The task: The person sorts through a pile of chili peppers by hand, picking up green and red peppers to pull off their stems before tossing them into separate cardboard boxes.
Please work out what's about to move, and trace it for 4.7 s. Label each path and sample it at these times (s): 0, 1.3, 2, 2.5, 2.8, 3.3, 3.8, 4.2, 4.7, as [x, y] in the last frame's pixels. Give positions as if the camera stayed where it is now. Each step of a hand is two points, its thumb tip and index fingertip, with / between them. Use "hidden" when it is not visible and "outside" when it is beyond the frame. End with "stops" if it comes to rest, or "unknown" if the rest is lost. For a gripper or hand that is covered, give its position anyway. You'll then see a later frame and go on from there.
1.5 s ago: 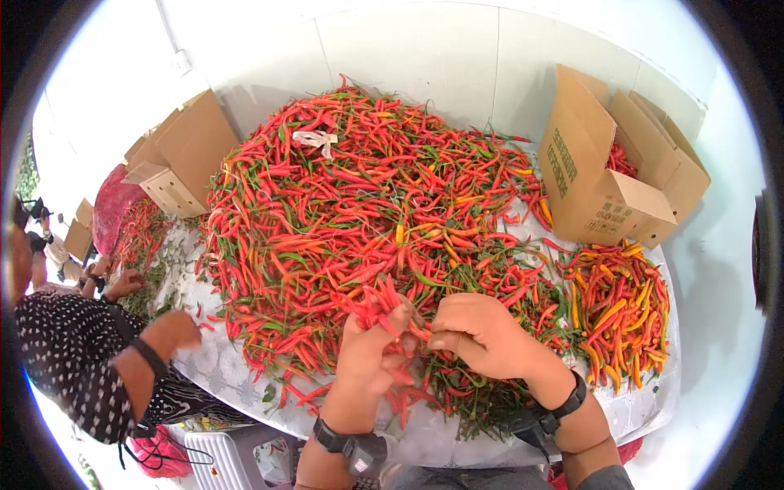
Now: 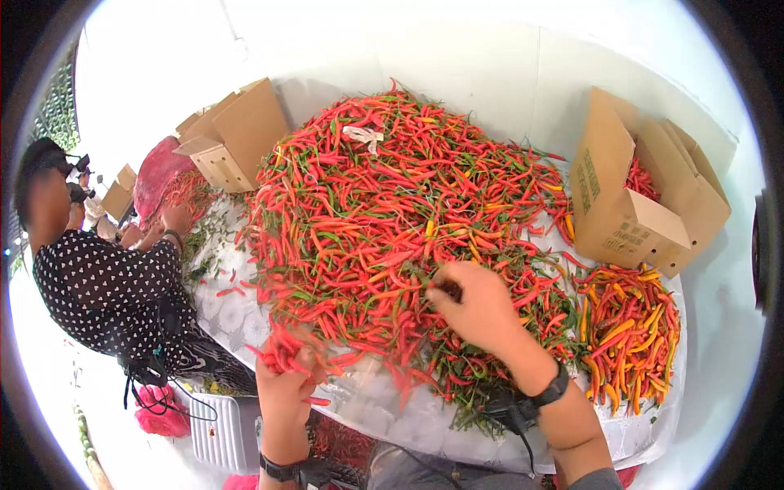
bunch of red chili peppers: [284, 352] [499, 312] [467, 304] [476, 317] [485, 337] [456, 297] [481, 312] [523, 277] [691, 68]
left hand: [311, 347]/[305, 337] [516, 313]/[512, 310] [479, 296]/[481, 300] [508, 326]/[504, 313] [507, 326]/[500, 317] [473, 296]/[478, 296] [492, 302]/[501, 301] [535, 284]/[537, 271] [707, 83]/[700, 82]
right hand: [433, 295]/[444, 287] [620, 301]/[603, 304] [528, 346]/[536, 337] [520, 327]/[515, 327] [518, 335]/[526, 334] [536, 316]/[536, 328] [518, 332]/[516, 314] [546, 341]/[545, 335] [563, 383]/[570, 373]

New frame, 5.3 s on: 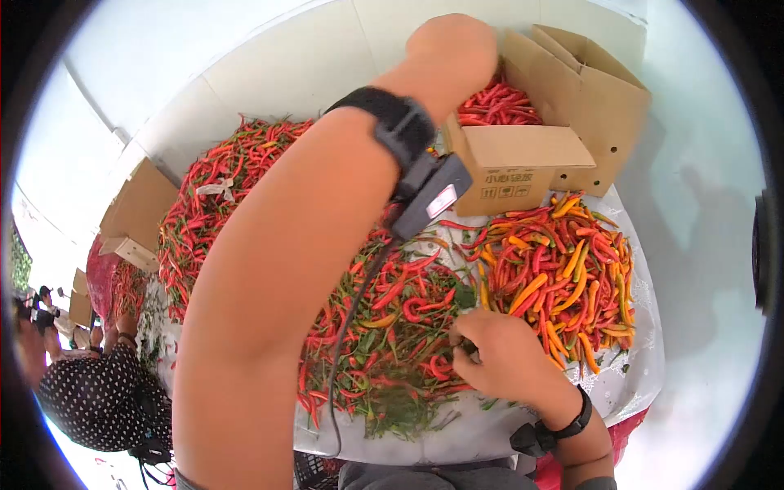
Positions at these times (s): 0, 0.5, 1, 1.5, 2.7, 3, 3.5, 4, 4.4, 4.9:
handful of red chili peppers: hidden hidden hidden hidden [287, 321] [304, 343] [336, 377] [280, 320] hidden hidden
curled red chili pepper: [440, 366] [423, 341] [403, 312] hidden hidden hidden hidden hidden hidden hidden
left hand: [467, 63]/[466, 53] [475, 92]/[478, 89] [356, 283]/[362, 271] [360, 373]/[358, 364] [286, 320]/[295, 308] [292, 319]/[309, 325] [353, 392]/[356, 379] [278, 318]/[294, 315] [264, 303]/[276, 312] [241, 298]/[251, 306]
right hand: [464, 352]/[465, 344] [427, 322]/[420, 306] [420, 317]/[416, 321] [375, 381]/[375, 372] [381, 349]/[378, 337] [380, 348]/[382, 339] [370, 387]/[367, 379] [391, 311]/[383, 298] [403, 274]/[404, 267] [336, 357]/[317, 338]

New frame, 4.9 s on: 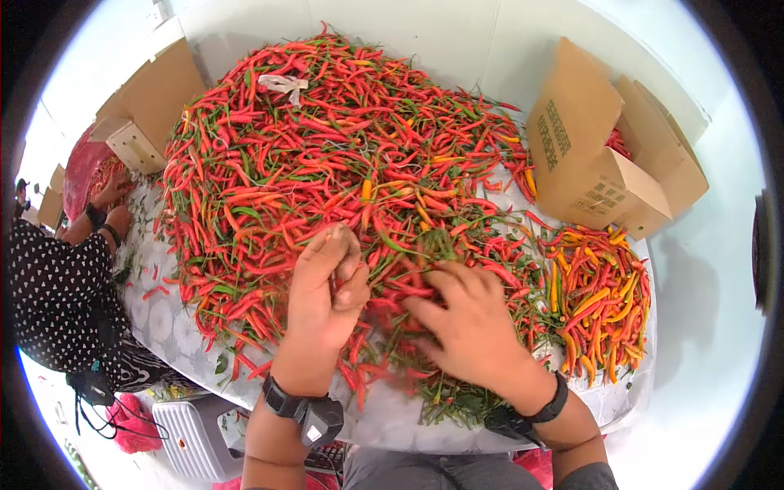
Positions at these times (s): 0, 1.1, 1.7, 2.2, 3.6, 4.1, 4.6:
handful of red chili peppers: hidden [340, 243] hidden hidden [394, 301] [442, 330] [444, 358]
left hand: [331, 229]/[349, 243] [348, 235]/[352, 246] [407, 377]/[395, 344] [451, 261]/[449, 281] [427, 293]/[421, 284] [481, 342]/[466, 331] [473, 372]/[477, 362]
right hand: [431, 329]/[422, 304] [480, 304]/[473, 290] [501, 231]/[513, 229] [472, 240]/[457, 238] [549, 297]/[556, 283] [510, 340]/[507, 329] [486, 367]/[498, 356]

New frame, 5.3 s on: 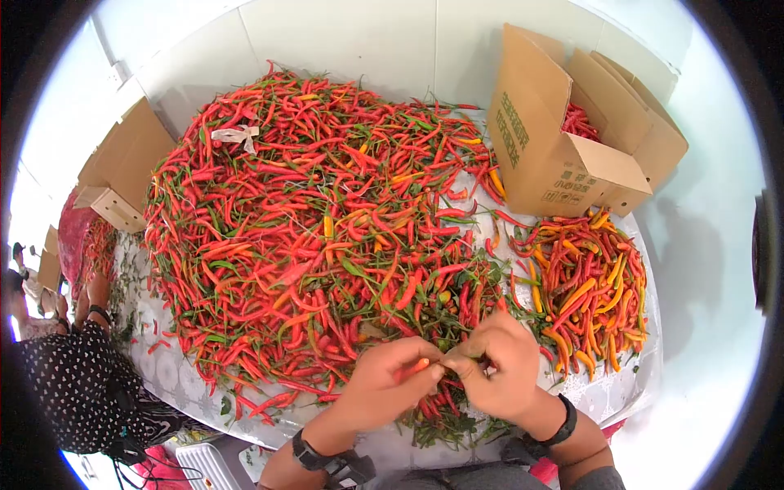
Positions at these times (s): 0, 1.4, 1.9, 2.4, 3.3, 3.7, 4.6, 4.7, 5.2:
handful of red chili peppers: [414, 367] [413, 378] [410, 376] [337, 316] [402, 367] [403, 357] [369, 334] [382, 341] [379, 339]
curved red chili pepper: hidden hidden hidden hidden hidden hidden [459, 328] [462, 315] [471, 308]
left hand: [441, 373]/[444, 368] [437, 384]/[435, 388] [428, 376]/[433, 384] [346, 307]/[352, 312] [430, 382]/[429, 367] [428, 368]/[427, 356] [395, 341]/[383, 334] [398, 351]/[382, 340] [398, 341]/[398, 337]
right hand: [450, 362]/[457, 351] [445, 379]/[450, 373] [431, 380]/[448, 373] [411, 337]/[411, 328] [434, 376]/[436, 364] [446, 358]/[445, 356] [485, 325]/[479, 309] [492, 314]/[490, 294] [420, 376]/[427, 358]

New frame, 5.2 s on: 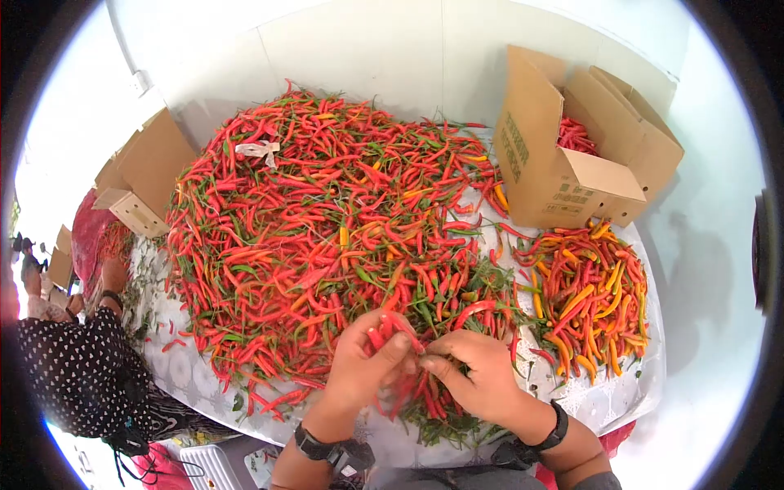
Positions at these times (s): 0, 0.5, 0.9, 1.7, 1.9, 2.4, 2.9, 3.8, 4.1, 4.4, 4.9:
handful of red chili peppers: [388, 333] [374, 319] [349, 323] [383, 341] [382, 341] [347, 317] [386, 332] [332, 321] [328, 323] [330, 319] [389, 339]
red chili pepper with green stem: hidden hidden hidden hidden hidden hidden hidden hidden hidden [411, 316] [404, 334]
left hand: [405, 334]/[406, 333] [375, 320]/[381, 321] [363, 316]/[372, 310] [409, 341]/[405, 342] [410, 339]/[401, 333] [364, 310]/[365, 308] [412, 335]/[412, 323] [338, 304]/[340, 298] [335, 299]/[340, 300] [343, 305]/[347, 302] [423, 348]/[414, 330]
right hand: [425, 368]/[431, 353] [444, 359]/[440, 341] [421, 368]/[414, 348] [418, 367]/[426, 355] [421, 363]/[421, 355] [431, 311]/[437, 300] [432, 352]/[431, 337] [408, 353]/[403, 341] [401, 337]/[397, 328] [439, 319]/[435, 302] [434, 356]/[436, 350]

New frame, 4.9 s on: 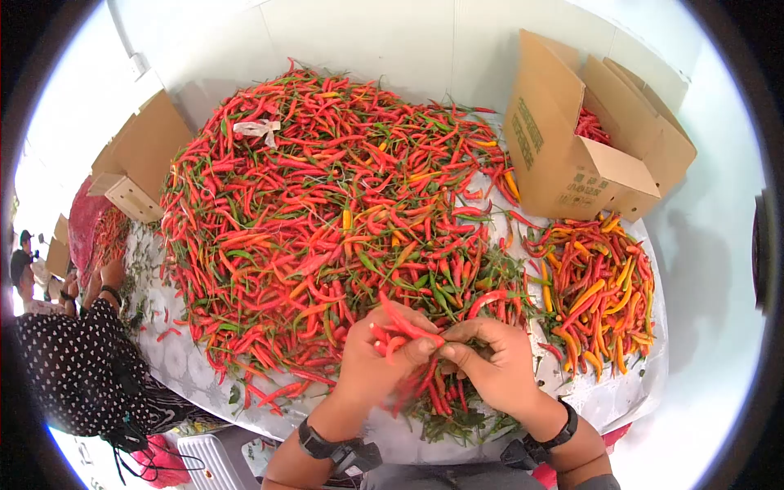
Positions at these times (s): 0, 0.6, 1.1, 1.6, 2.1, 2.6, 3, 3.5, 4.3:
handful of red chili peppers: [397, 333] [341, 313] [345, 311] [396, 332] [397, 323] [353, 309] [378, 324] [372, 319] [409, 334]
hooked red chili pepper: hidden hidden [426, 344] [430, 328] [427, 312] hidden hidden hidden hidden
left hand: [435, 344]/[424, 323] [355, 296]/[358, 287] [371, 305]/[379, 304] [431, 337]/[424, 323] [420, 335]/[417, 324] [376, 313]/[369, 308] [417, 326]/[418, 307] [402, 317]/[389, 301] [424, 339]/[414, 318]
right hand: [444, 351]/[446, 345] [411, 380]/[411, 359] [451, 346]/[454, 332] [429, 378]/[443, 369] [432, 372]/[435, 364] [502, 289]/[511, 276] [492, 319]/[497, 302] [465, 316]/[476, 282] [510, 328]/[501, 318]

